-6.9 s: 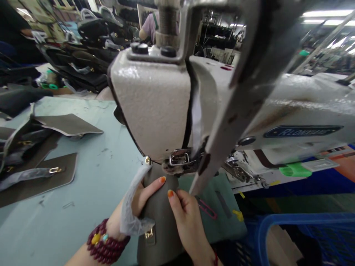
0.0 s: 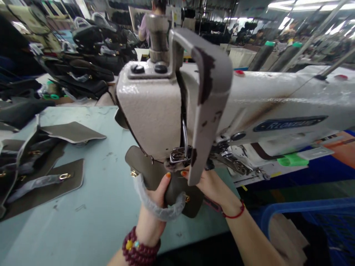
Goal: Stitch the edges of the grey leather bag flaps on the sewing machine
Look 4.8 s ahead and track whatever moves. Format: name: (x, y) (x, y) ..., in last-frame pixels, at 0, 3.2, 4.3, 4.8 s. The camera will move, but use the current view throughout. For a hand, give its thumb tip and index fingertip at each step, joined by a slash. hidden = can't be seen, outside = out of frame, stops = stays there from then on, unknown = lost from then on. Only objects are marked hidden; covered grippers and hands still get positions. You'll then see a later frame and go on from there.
grey leather bag flap with wrapped handle: (164, 183) (150, 172) (143, 182) (139, 183)
right hand: (181, 175)/(181, 181) (170, 171)/(165, 182) (181, 179)/(179, 188) (168, 174)/(174, 191)

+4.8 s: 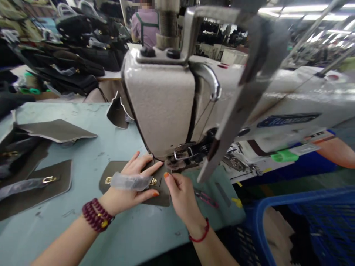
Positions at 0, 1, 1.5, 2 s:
grey leather bag flap with wrapped handle: (136, 183) (120, 185) (135, 177) (139, 174)
right hand: (167, 172)/(173, 189) (174, 179)/(168, 193) (171, 165)/(163, 183) (175, 175)/(165, 187)

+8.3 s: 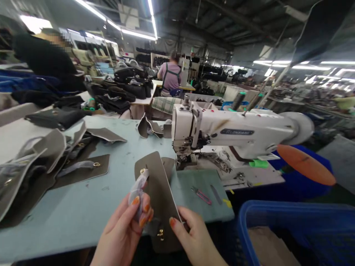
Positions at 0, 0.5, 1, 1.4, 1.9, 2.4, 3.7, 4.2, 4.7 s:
grey leather bag flap with wrapped handle: (157, 198) (189, 238) (188, 238) (171, 241) (143, 185) (165, 158) (168, 163) (160, 149) (153, 241)
right hand: (168, 219)/(162, 211) (190, 203)/(187, 199) (220, 192)/(218, 193) (200, 186)/(201, 179) (166, 205)/(162, 219) (173, 168)/(173, 180) (183, 162)/(174, 172) (176, 170)/(170, 173) (152, 209)/(152, 216)

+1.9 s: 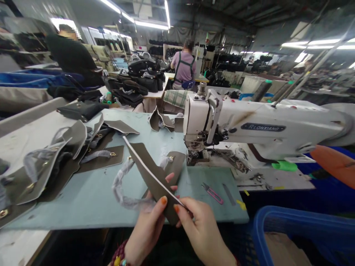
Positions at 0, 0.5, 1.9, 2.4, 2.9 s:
grey leather bag flap with wrapped handle: (153, 180) (176, 153) (178, 158) (170, 144) (162, 238)
left hand: (165, 195)/(167, 179) (181, 153)/(179, 155) unknown
right hand: (175, 203)/(171, 217) (184, 164)/(183, 176) (194, 158)/(184, 168) (186, 166)/(180, 168) (161, 207)/(161, 212)

